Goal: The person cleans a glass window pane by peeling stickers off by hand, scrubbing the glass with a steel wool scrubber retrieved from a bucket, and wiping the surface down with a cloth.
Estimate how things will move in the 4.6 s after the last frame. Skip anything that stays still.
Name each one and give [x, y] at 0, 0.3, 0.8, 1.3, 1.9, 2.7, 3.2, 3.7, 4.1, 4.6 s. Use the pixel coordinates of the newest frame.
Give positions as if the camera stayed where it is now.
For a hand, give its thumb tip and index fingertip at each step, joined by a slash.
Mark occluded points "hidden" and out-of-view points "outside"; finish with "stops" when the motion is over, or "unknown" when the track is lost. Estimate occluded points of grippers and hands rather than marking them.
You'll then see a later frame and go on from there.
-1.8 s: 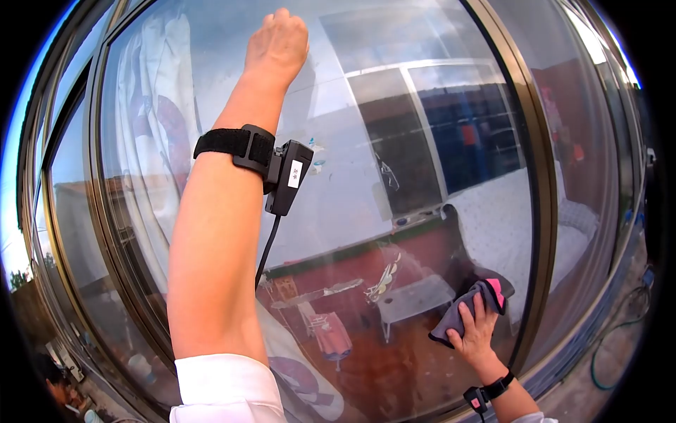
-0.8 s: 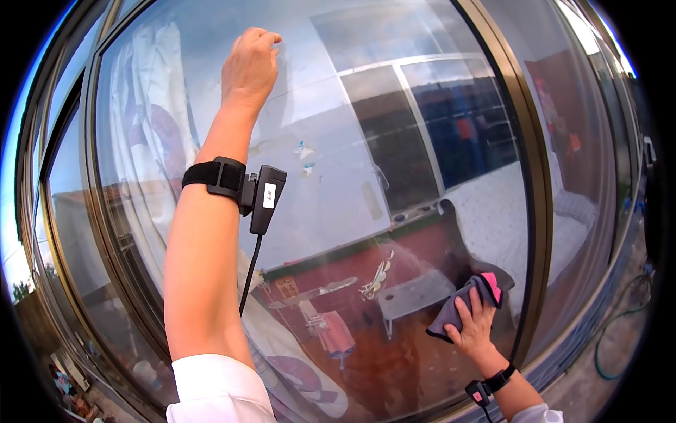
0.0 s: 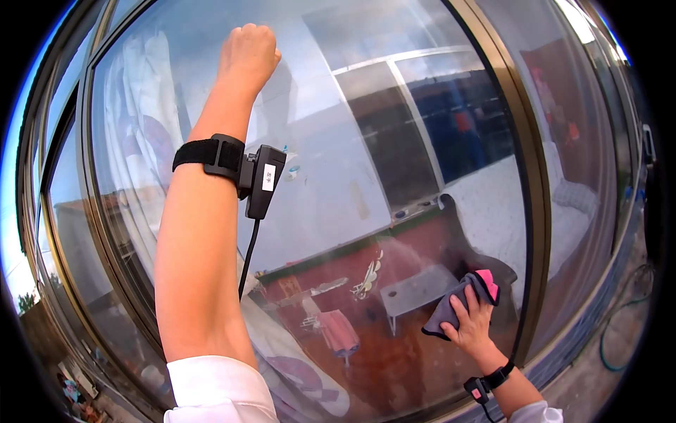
left hand: [263, 46]/[257, 47] [261, 53]/[256, 54] [261, 59]/[258, 58] [297, 141]/[291, 135] [341, 421]/[359, 412] [217, 281]/[192, 239] [209, 284]/[186, 237] [197, 271]/[182, 233] [193, 265]/[181, 232] [199, 277]/[195, 269]

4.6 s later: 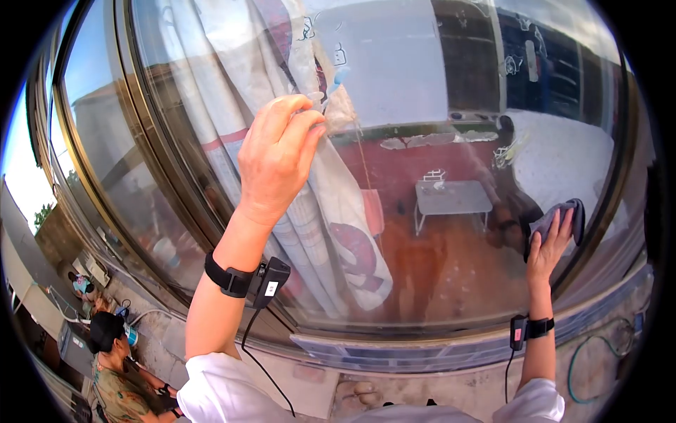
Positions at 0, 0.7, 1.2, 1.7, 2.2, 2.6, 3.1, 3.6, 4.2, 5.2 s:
gray and pink cloth: [555, 225] [556, 226] [556, 226] [555, 226] [555, 226] [555, 225] [554, 225] [554, 225] [540, 254] hidden
left hand: [314, 131]/[318, 118] [309, 125]/[315, 120] [303, 121]/[306, 115] [312, 125]/[316, 118] [311, 122]/[318, 117] [309, 122]/[316, 119] [298, 111]/[302, 108] [314, 123]/[307, 116] [352, 145]/[341, 138] [326, 113]/[302, 59]

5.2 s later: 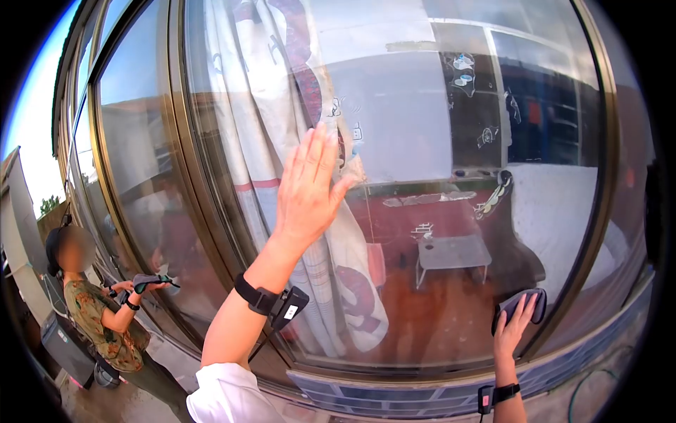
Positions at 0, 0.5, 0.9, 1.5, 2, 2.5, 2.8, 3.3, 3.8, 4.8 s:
gray and pink cloth: hidden hidden [510, 317] [512, 316] [517, 313] [517, 312] [516, 311] [516, 313] [517, 316] [477, 330]
left hand: [347, 178]/[333, 135] [350, 171]/[335, 129] [327, 154]/[332, 133] [343, 161]/[346, 144] [497, 164]/[512, 138] [500, 140]/[508, 110] [498, 109]/[503, 82] [486, 186]/[498, 178] [495, 206]/[508, 185] [467, 345]/[469, 312]

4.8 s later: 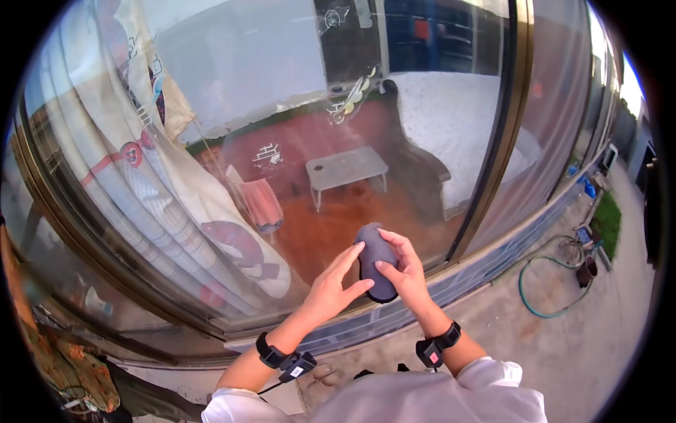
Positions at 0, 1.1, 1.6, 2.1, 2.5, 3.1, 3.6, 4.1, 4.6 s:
gray and pink cloth: [377, 261] [279, 274] stops
left hand: [370, 281]/[360, 243] [274, 281]/[264, 266] [274, 282]/[266, 265] [276, 280]/[266, 266] stops
right hand: [379, 262]/[385, 230] [360, 119]/[367, 97] [361, 116]/[372, 109] [368, 121]/[370, 104] [362, 118]/[361, 111] [392, 84]/[396, 65] [390, 83]/[382, 67] [396, 82]/[391, 68] [387, 74]/[393, 70]

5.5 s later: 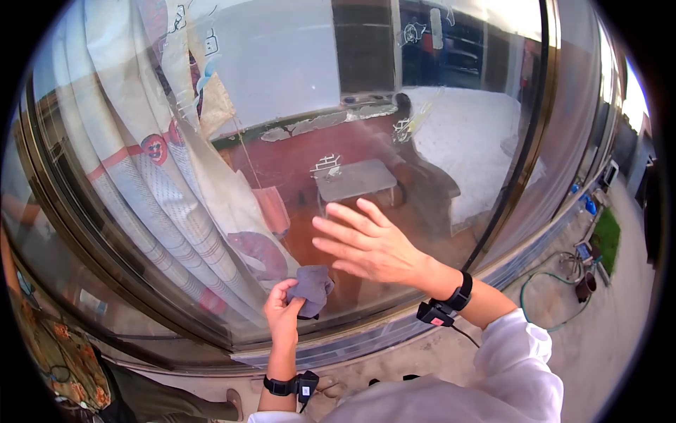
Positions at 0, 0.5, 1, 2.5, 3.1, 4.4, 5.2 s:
gray and pink cloth: [311, 290] [311, 290] [430, 299] [496, 314] [554, 283] [589, 245] [590, 259]
left hand: [302, 296]/[294, 279] [303, 298]/[293, 283] [430, 318]/[426, 303] [493, 308]/[489, 291] [551, 283]/[544, 276] [590, 242]/[587, 243] [589, 257]/[588, 260]
right hand: [341, 266]/[319, 241] [359, 297]/[363, 286] [449, 280]/[434, 275] [512, 308]/[499, 303] [563, 272]/[553, 271] [601, 282]/[598, 285] [594, 278]/[594, 281]

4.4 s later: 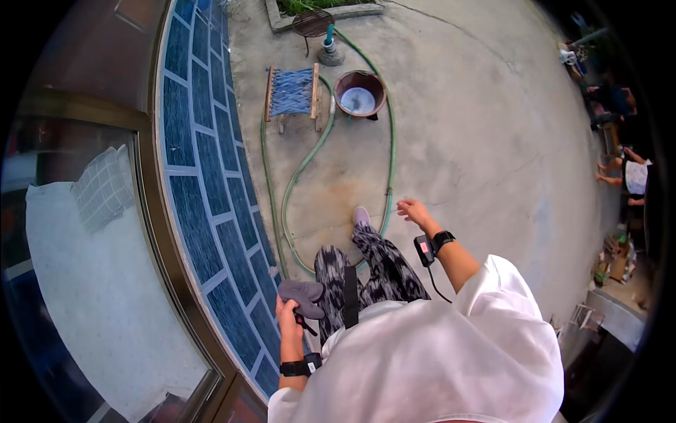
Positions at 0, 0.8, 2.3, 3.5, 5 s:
gray and pink cloth: [301, 298] [322, 166] [307, 166] [348, 270] [368, 283]
steel wool scrubber: [357, 104] [357, 104] [366, 71] [369, 93] [360, 81]
left hand: [296, 303]/[290, 287] [314, 162]/[317, 162] [318, 160]/[316, 156] [357, 263]/[355, 267] [379, 288]/[378, 297]
right hand: [398, 203]/[397, 204] [360, 96]/[364, 92] [368, 70]/[373, 70] [368, 97]/[370, 91] [355, 81]/[357, 82]

